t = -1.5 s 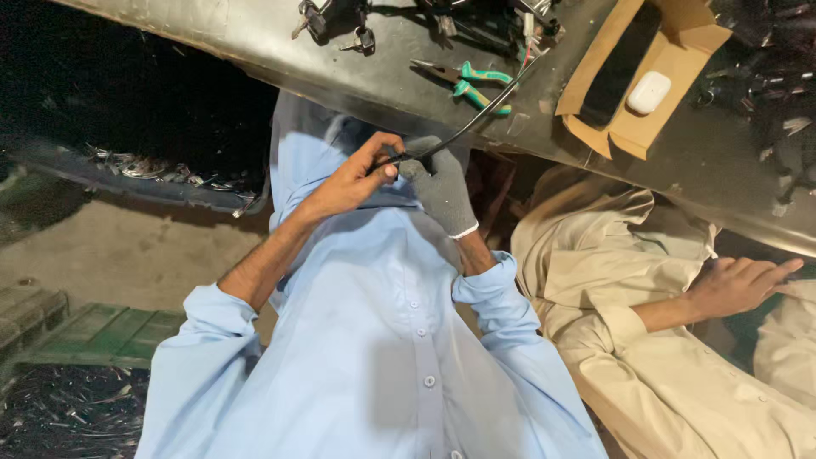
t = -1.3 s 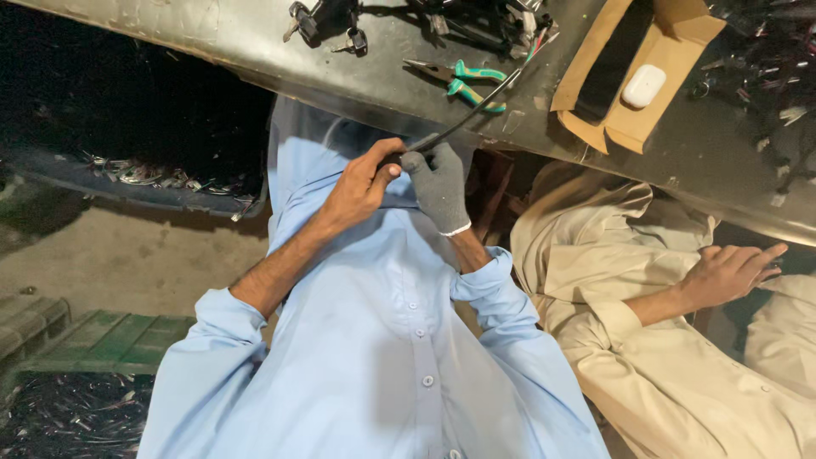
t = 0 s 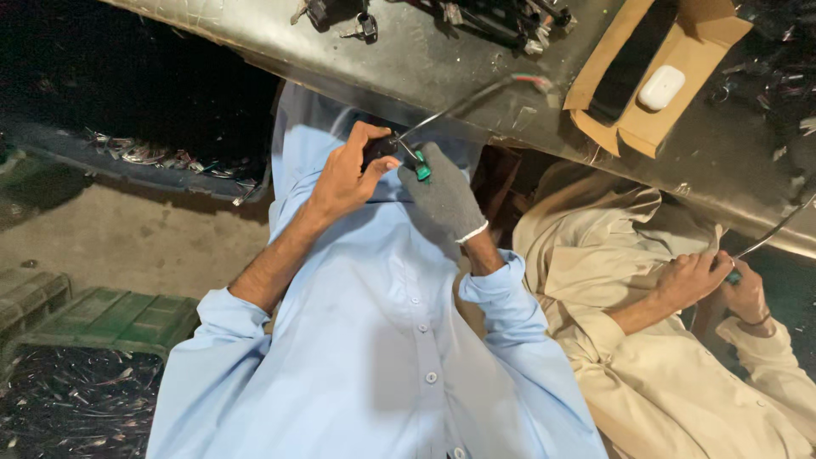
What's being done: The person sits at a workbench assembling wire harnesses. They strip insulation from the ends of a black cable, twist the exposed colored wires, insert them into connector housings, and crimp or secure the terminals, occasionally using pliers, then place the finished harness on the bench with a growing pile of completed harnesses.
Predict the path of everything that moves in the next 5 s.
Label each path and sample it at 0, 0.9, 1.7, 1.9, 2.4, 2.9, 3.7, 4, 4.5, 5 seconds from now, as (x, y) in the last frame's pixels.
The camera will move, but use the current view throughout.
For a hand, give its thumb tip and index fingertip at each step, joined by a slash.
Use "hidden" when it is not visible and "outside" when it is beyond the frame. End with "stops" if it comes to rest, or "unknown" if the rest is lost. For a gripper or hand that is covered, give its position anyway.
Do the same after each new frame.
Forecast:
green-handled needle-nose pliers: (420, 164) (400, 163) (415, 164) (432, 148) (456, 77) stops
black wire harness with switch: (453, 106) (447, 101) (461, 108) (354, 76) hidden hidden hidden hidden hidden hidden
black wire harness with switch: hidden hidden hidden hidden hidden outside (419, 166) (415, 154) (466, 83) (483, 126)
left hand: (395, 160)/(382, 133) (383, 150)/(373, 123) (402, 153)/(387, 127) (339, 139)/(309, 104) outside outside (398, 156)/(391, 132) (383, 136)/(364, 122) (406, 172)/(397, 122) (372, 131)/(387, 137)
right hand: (405, 174)/(412, 161) (384, 163)/(396, 157) (393, 169)/(404, 154) (408, 148)/(424, 127) (427, 85)/(457, 56) (439, 75)/(472, 36) (430, 191)/(420, 162) (409, 176)/(414, 148) (432, 129)/(420, 132) (427, 150)/(420, 134)

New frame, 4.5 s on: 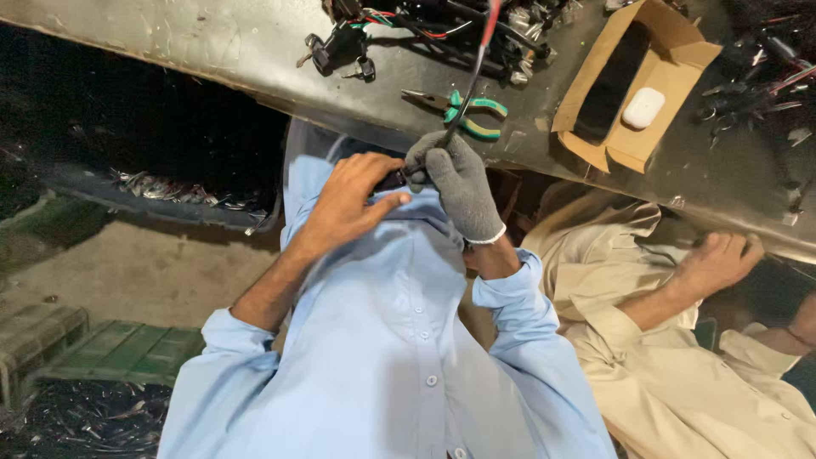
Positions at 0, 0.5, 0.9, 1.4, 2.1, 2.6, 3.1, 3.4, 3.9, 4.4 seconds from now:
green-handled needle-nose pliers: (454, 107) (454, 107) (454, 107) (454, 107) (454, 110) (441, 171) (412, 181) (416, 182) (414, 190) (405, 187)
black wire harness with switch: (460, 112) (479, 150) (484, 157) (470, 147) (449, 81) (464, 149) (456, 152) (458, 143) (442, 122) (442, 132)
left hand: (408, 195)/(398, 150) (375, 159)/(389, 164) (398, 181)/(399, 171) (401, 187)/(404, 166) (385, 152)/(378, 120) (396, 191)/(389, 166) (395, 189)/(391, 174) (395, 182)/(391, 165) (393, 177)/(379, 151) (384, 167)/(380, 141)
right hand: (431, 155)/(420, 159) (427, 175)/(420, 160) (406, 184)/(412, 165) (407, 180)/(415, 166) (435, 150)/(464, 114) (414, 155)/(407, 160) (405, 188)/(397, 167) (404, 188)/(404, 173) (399, 198)/(414, 192) (389, 194)/(402, 184)

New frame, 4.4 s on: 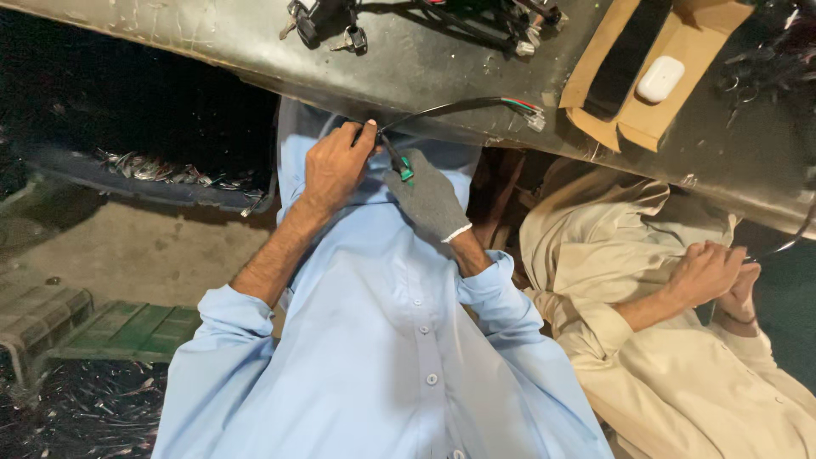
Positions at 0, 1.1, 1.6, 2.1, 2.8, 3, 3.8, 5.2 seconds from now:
green-handled needle-nose pliers: (403, 167) (404, 165) (460, 78) stops
black wire harness with switch: hidden hidden hidden hidden (404, 161) (412, 152) (484, 135) (465, 75)
left hand: (380, 146)/(375, 118) (397, 152)/(378, 126) (265, 80)/(192, 51) outside (379, 149)/(373, 136) (355, 111)/(339, 109) (393, 156)/(396, 142) (387, 136)/(385, 108)
right hand: (387, 175)/(400, 164) (386, 170)/(394, 156) (434, 84)/(459, 56) (473, 80)/(484, 52) (418, 170)/(411, 158) (420, 165)/(418, 151) (420, 152)/(418, 139) (429, 132)/(462, 103)

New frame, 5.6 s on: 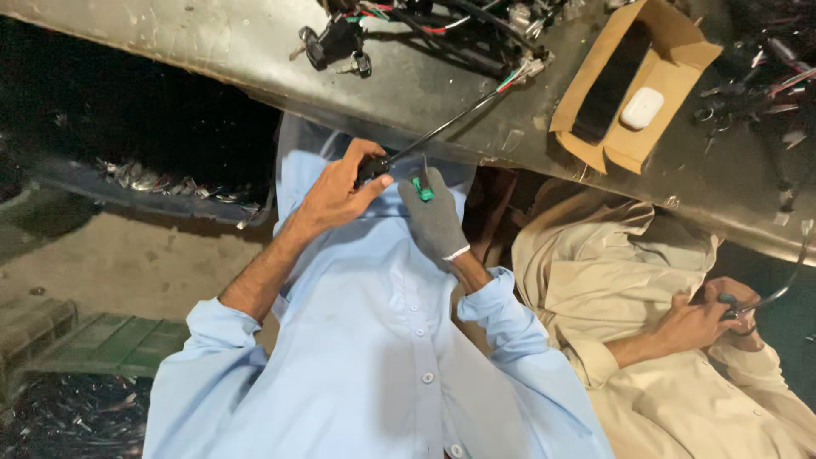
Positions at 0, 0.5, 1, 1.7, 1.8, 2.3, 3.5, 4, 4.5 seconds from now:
green-handled needle-nose pliers: (423, 190) (410, 181) (410, 191) (407, 183) (413, 187) (406, 183) (456, 101) stops
black wire harness with switch: (449, 124) (450, 139) (444, 121) (444, 135) (461, 142) (448, 130) hidden hidden hidden
left hand: (388, 181)/(378, 153) (385, 182)/(386, 170) (393, 178)/(379, 150) (386, 176)/(383, 158) (388, 178)/(390, 167) (396, 173)/(383, 153) (277, 75)/(246, 41) outside outside
right hand: (402, 190)/(412, 181) (398, 182)/(398, 158) (394, 197)/(407, 195) (391, 185)/(399, 173) (393, 187)/(403, 173) (389, 189)/(398, 181) (436, 103)/(464, 72) (598, 53)/(626, 28) (608, 60)/(627, 35)

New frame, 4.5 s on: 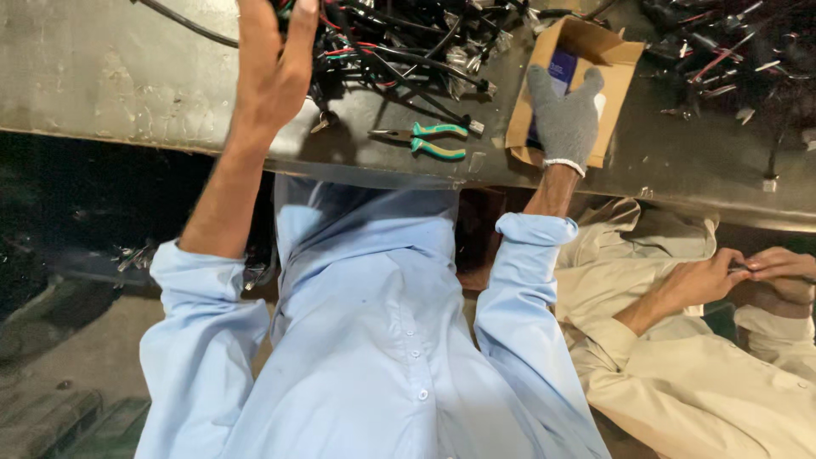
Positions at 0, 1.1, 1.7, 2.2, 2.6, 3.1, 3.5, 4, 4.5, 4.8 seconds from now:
green-handled needle-nose pliers: (417, 138) (417, 138) (417, 138) (417, 138) (417, 138) (417, 138) (417, 138) (417, 138) (421, 198) (386, 223)
black wire harness with switch: hidden (464, 177) (386, 216) (386, 217) (437, 142) (477, 216) (464, 161) (441, 150) (410, 135) (432, 171)
left hand: (305, 8)/outside (374, 211)/(366, 193) (356, 232)/(342, 206) (335, 206)/(310, 198) (381, 220)/(377, 188) (385, 215)/(385, 202) (385, 219)/(394, 207) (393, 213)/(395, 198) (369, 207)/(355, 184) (374, 225)/(365, 208)
right hand: (553, 78)/(564, 54) (452, 193)/(422, 191) (397, 224)/(395, 211) (381, 227)/(374, 205) (402, 189)/(396, 188) (394, 214)/(395, 193) (394, 221)/(395, 207) (393, 211)/(398, 204) (405, 194)/(418, 175) (378, 224)/(381, 207)

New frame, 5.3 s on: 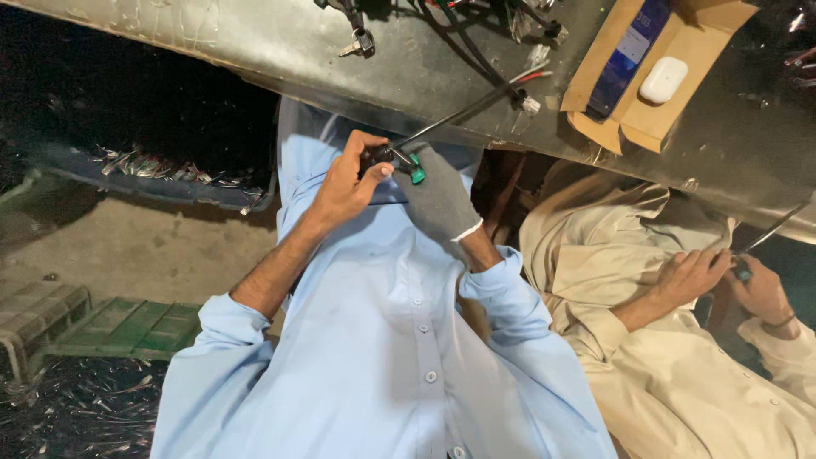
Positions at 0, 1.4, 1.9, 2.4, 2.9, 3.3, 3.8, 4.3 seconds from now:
green-handled needle-nose pliers: (414, 168) (416, 167) (405, 159) (448, 89) (454, 84) stops
black wire harness with switch: (453, 117) (460, 119) (405, 63) hidden hidden hidden hidden hidden
black wire harness with switch: (476, 54) (476, 54) (476, 54) (476, 54) (495, 82) (500, 121) (404, 178) (406, 169)
left hand: (391, 162)/(381, 141) (393, 153)/(393, 140) (355, 136)/(330, 116) (341, 42)/outside (406, 98)/(401, 76) (389, 134)/(392, 118) (356, 152)/(350, 132) (336, 118)/(315, 113)
right hand: (400, 177)/(412, 172) (396, 167)/(404, 152) (387, 167)/(398, 142) (422, 96)/(443, 70) (444, 88)/(419, 82) (483, 122)/(441, 130) (416, 181)/(409, 168) (399, 165)/(392, 146)

